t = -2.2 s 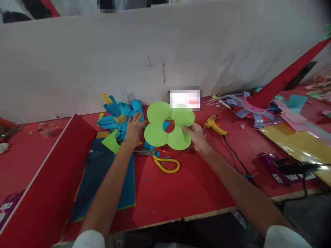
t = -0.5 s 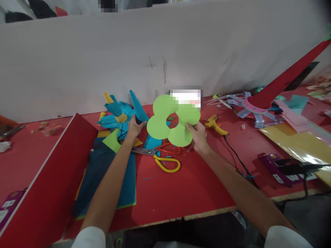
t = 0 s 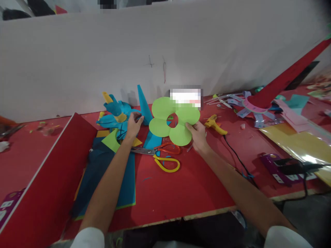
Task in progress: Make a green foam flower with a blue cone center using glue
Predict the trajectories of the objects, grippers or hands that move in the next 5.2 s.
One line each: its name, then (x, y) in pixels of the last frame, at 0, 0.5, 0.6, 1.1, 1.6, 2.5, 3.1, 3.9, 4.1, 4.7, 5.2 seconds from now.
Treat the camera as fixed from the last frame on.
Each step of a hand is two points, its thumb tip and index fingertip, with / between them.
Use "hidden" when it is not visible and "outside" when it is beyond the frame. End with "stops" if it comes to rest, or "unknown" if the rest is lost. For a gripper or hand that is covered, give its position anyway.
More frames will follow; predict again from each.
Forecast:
green foam flower cutout: (173, 121) (174, 121) (174, 121) (175, 119) (155, 133) stops
blue cone: (144, 108) (147, 105) (148, 108) (130, 102) (144, 113) (173, 136) (159, 133) (160, 134) (159, 134) (175, 145) (176, 139)
yellow hot glue gun: (215, 125) (215, 125) (215, 125) (215, 125) (215, 125) (215, 125) (213, 123) (192, 127) (188, 130) (195, 132) (197, 131)
left hand: (144, 116)/(139, 115) (153, 119)/(142, 107) (156, 121)/(144, 106) (140, 108)/(133, 102) unknown
right hand: (185, 123)/(187, 120) (186, 123)/(187, 120) (186, 123)/(187, 120) (185, 124)/(185, 121) (170, 138)/(167, 130) (181, 132)/(178, 126) (216, 129)/(218, 126) (194, 132)/(194, 126) (186, 136)/(188, 133) (178, 138)/(184, 137) (182, 135)/(188, 131)

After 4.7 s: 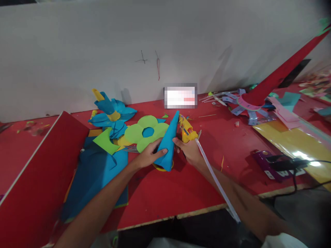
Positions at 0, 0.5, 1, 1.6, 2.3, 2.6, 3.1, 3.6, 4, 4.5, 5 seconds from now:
blue cone: (168, 144) (170, 138) (155, 128) (155, 128) (157, 129) (157, 129) (158, 128) (158, 127) (158, 126) (155, 125) (157, 129)
yellow hot glue gun: (187, 130) (190, 129) (183, 134) (175, 140) (174, 142) (173, 144) (172, 144) (174, 140) stops
left hand: (168, 149)/(171, 141) (171, 154)/(167, 132) (156, 138)/(151, 126) (158, 141)/(152, 126) (159, 142)/(154, 127) (158, 140)/(152, 128) (151, 136)/(155, 127) (159, 144)/(153, 126) (160, 139)/(161, 136) (161, 142)/(161, 134) (160, 145)/(163, 147)
right hand: (171, 137)/(177, 136) (175, 133)/(181, 130) unknown

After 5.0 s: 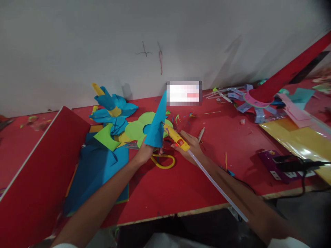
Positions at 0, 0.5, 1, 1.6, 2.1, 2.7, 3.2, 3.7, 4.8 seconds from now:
yellow hot glue gun: (177, 138) (177, 139) (177, 140) (175, 141) (172, 145) (175, 139) (177, 137) (175, 139) (174, 140)
left hand: (161, 142)/(164, 144) (159, 143)/(159, 150) (161, 142)/(160, 145) (162, 141)/(159, 148) (161, 143)/(159, 146) (159, 138)/(158, 141) (158, 138)/(156, 134) (159, 141)/(157, 142) (158, 139)/(157, 129)
right hand: (170, 144)/(177, 143) (170, 143)/(177, 144) (170, 144)/(176, 146) (168, 146)/(177, 148) (166, 151)/(176, 151) (171, 143)/(173, 144) (171, 142)/(177, 142) (169, 144)/(177, 146) (169, 144)/(176, 146)

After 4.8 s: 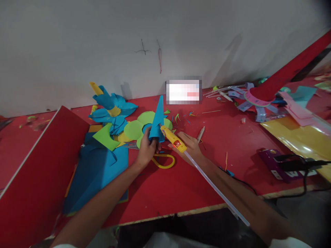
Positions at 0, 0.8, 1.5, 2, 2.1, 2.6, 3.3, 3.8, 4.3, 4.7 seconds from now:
yellow hot glue gun: (174, 139) (174, 141) (170, 145) (172, 142) (173, 140) (173, 141) (170, 146) (169, 148) (167, 151) (167, 154)
left hand: (158, 138)/(156, 128) (158, 140)/(156, 128) (160, 138)/(155, 128) (158, 138)/(155, 129) (156, 136)/(154, 128) (155, 137)/(157, 140) (156, 138)/(155, 141) (156, 138)/(155, 137) (157, 140)/(156, 128) (158, 143)/(157, 126)
right hand: (169, 144)/(176, 145) (167, 146)/(178, 147) (165, 151)/(176, 151) (166, 148)/(174, 148) (168, 146)/(174, 146) (167, 147)/(178, 148) (164, 152)/(176, 151) (163, 153)/(174, 153) (161, 157)/(173, 155) (161, 160)/(174, 158)

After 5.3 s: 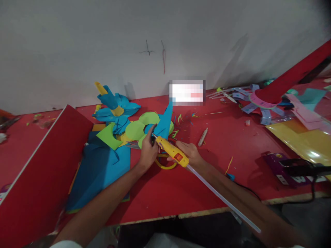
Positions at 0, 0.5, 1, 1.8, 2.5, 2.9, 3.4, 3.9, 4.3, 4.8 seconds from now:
blue cone: (164, 124) (163, 125) (167, 128) (163, 123) (171, 128) (166, 122) (167, 122) (164, 126) (157, 130) (149, 129)
yellow hot glue gun: (173, 152) (193, 130) (190, 127) (201, 123) (206, 125) stops
left hand: (159, 140)/(158, 126) (158, 138)/(157, 125) (158, 134)/(159, 129) (157, 131)/(156, 137) (160, 138)/(162, 133) (161, 139)/(160, 129) (161, 140)/(160, 129) (162, 137)/(165, 130) (166, 139)/(162, 131) (160, 134)/(154, 126)
right hand: (166, 157)/(179, 157) (186, 134)/(188, 133) (191, 132)/(192, 129) (206, 123)/(205, 121) (166, 144)/(170, 143) (174, 142)/(174, 143) (179, 140)/(176, 142) (182, 139)/(178, 136) (181, 141)/(172, 134) (178, 137)/(176, 136)

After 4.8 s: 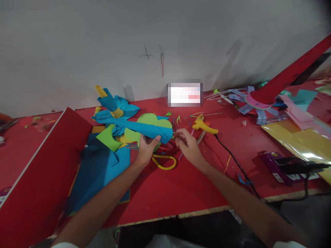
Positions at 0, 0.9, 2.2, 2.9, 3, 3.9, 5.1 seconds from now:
blue cone: (148, 130) (151, 132) hidden (113, 79) (113, 75) (126, 71) (124, 68)
yellow-handled scissors: (157, 158) (157, 158) (157, 158) (166, 144) (166, 144) (164, 149) (167, 148)
right hand: (176, 138)/(175, 137) (168, 142)/(169, 140) (174, 153)/(163, 147) (162, 153)/(172, 150) unknown

